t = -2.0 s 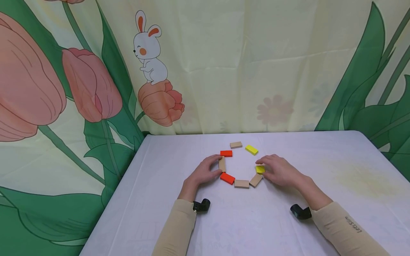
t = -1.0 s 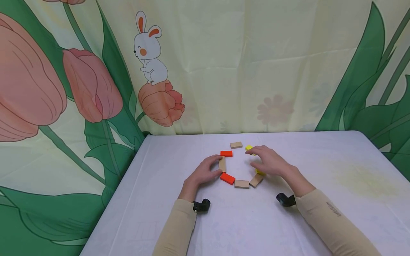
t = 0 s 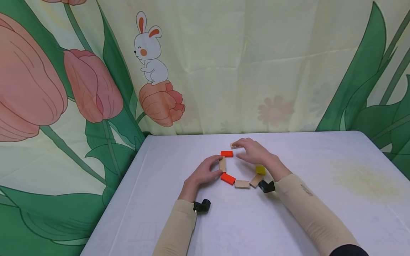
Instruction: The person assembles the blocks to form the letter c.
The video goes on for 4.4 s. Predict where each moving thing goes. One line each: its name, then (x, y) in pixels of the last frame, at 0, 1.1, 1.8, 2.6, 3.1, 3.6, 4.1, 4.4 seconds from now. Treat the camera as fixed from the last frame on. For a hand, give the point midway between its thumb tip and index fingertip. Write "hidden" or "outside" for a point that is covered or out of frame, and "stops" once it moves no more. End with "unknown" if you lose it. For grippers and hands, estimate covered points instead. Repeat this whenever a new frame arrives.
right hand: (237, 151) (229, 152) (229, 154) (229, 155) (229, 152) stops

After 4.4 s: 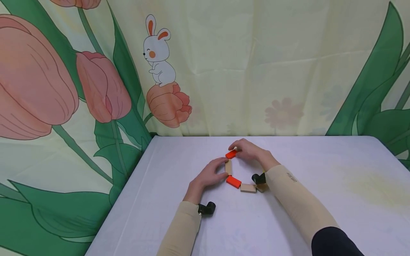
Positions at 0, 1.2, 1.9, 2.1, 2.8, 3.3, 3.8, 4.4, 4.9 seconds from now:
right hand: (235, 153) (238, 155) (236, 153) (235, 154) (235, 155) (235, 154) (238, 148) (242, 147) (245, 148)

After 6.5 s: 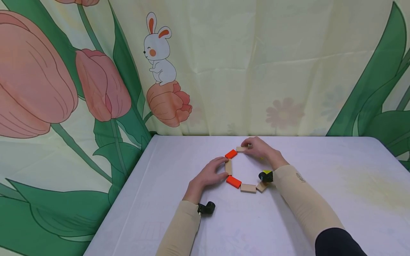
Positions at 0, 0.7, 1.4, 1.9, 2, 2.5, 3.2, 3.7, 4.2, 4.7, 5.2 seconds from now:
right hand: (245, 150) (245, 151) (247, 147) (252, 147) (253, 147) (258, 150) (260, 154) (261, 154) (261, 153) (260, 151) (258, 151)

